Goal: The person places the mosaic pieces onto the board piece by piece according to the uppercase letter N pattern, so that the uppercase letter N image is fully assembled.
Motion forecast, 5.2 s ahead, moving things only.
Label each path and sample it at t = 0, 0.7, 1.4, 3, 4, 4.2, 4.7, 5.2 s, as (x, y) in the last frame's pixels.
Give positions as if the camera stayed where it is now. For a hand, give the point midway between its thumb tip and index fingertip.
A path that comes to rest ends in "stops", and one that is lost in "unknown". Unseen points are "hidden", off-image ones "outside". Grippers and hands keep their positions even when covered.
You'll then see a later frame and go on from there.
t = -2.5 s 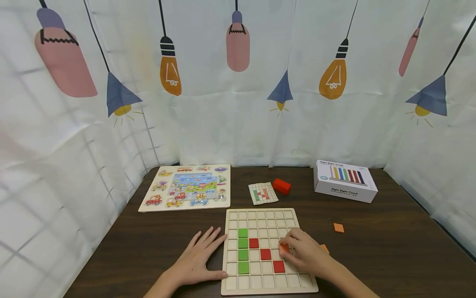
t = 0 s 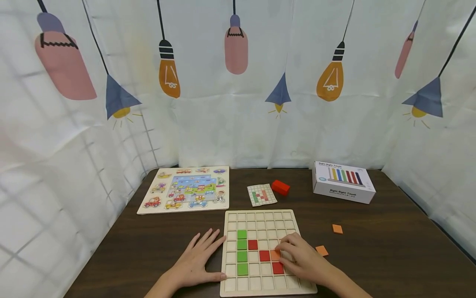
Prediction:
orange square mosaic tile: (321, 251) (321, 251) (321, 251) (316, 247) (294, 243) (289, 242) (278, 244) (274, 243)
right hand: (271, 260) (290, 253) (308, 255) (307, 253) (284, 248) (279, 247) (268, 249) (264, 248)

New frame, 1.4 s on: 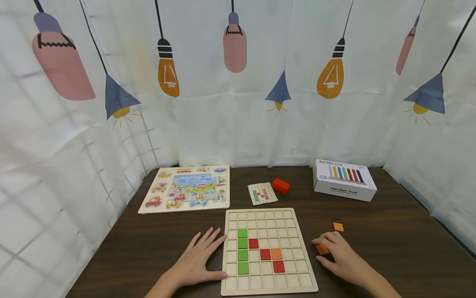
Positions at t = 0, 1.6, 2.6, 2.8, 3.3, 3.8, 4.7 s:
orange square mosaic tile: (323, 249) (317, 246) (294, 241) (290, 240) (279, 242) (275, 242) (275, 243)
right hand: (309, 254) (308, 252) (285, 247) (280, 246) (269, 248) (265, 247) (264, 247)

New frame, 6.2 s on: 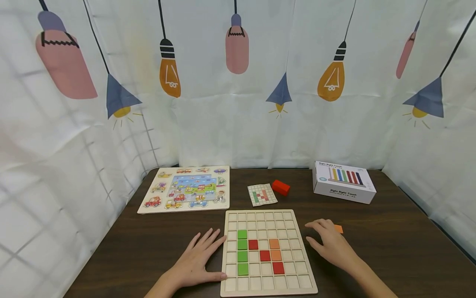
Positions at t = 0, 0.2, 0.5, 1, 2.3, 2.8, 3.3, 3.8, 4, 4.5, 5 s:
orange square mosaic tile: (338, 228) (338, 228) (338, 228) (338, 228) (329, 227) (315, 225) (299, 224) (282, 224) (277, 226) (272, 231) (272, 232)
right hand: (301, 236) (307, 233) (316, 227) (327, 226) (321, 228) (305, 228) (289, 229) (272, 229) (267, 230) (261, 235) (261, 237)

